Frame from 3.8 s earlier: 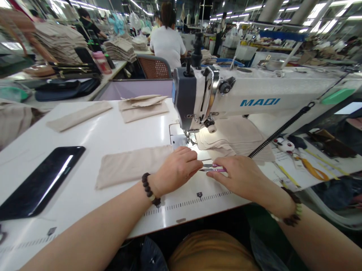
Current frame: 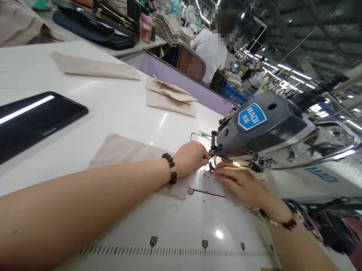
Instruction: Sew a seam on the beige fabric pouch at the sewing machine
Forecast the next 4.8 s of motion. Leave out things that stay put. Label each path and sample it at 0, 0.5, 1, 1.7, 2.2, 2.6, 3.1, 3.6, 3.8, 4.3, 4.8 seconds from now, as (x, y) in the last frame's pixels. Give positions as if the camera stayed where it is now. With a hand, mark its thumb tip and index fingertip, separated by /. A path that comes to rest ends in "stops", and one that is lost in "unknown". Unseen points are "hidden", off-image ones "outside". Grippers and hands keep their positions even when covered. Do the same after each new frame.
right hand: (219, 179)/(213, 176) (212, 162)/(218, 175) unknown

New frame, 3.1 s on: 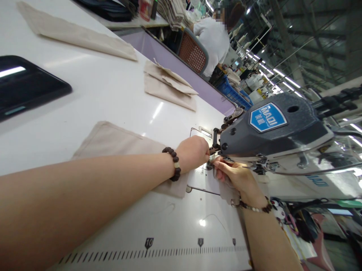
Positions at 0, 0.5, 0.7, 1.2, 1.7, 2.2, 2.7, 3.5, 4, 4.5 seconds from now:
right hand: (215, 159)/(219, 175) (213, 159)/(217, 171) (213, 159)/(219, 172) (213, 159)/(220, 173) (213, 159)/(219, 173) (215, 160)/(217, 172) (215, 160)/(219, 173) (215, 160)/(217, 169) (215, 159)/(214, 163) (214, 158)/(217, 170)

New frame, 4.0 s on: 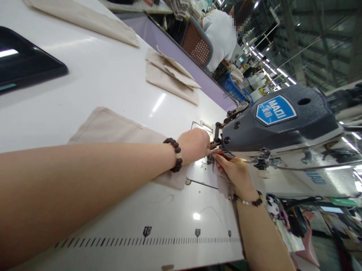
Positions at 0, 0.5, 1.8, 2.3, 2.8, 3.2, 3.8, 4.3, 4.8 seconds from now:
left hand: (206, 149)/(204, 150) (206, 148)/(204, 149) (205, 148)/(205, 151) (201, 164)/(203, 165) (204, 149)/(203, 152) stops
right hand: (215, 154)/(213, 158) (214, 153)/(216, 165) (216, 156)/(216, 164) (216, 154)/(216, 164) (215, 155)/(215, 164) (215, 155)/(216, 165) (214, 154)/(218, 167) (215, 155)/(217, 166) (215, 155)/(215, 163)

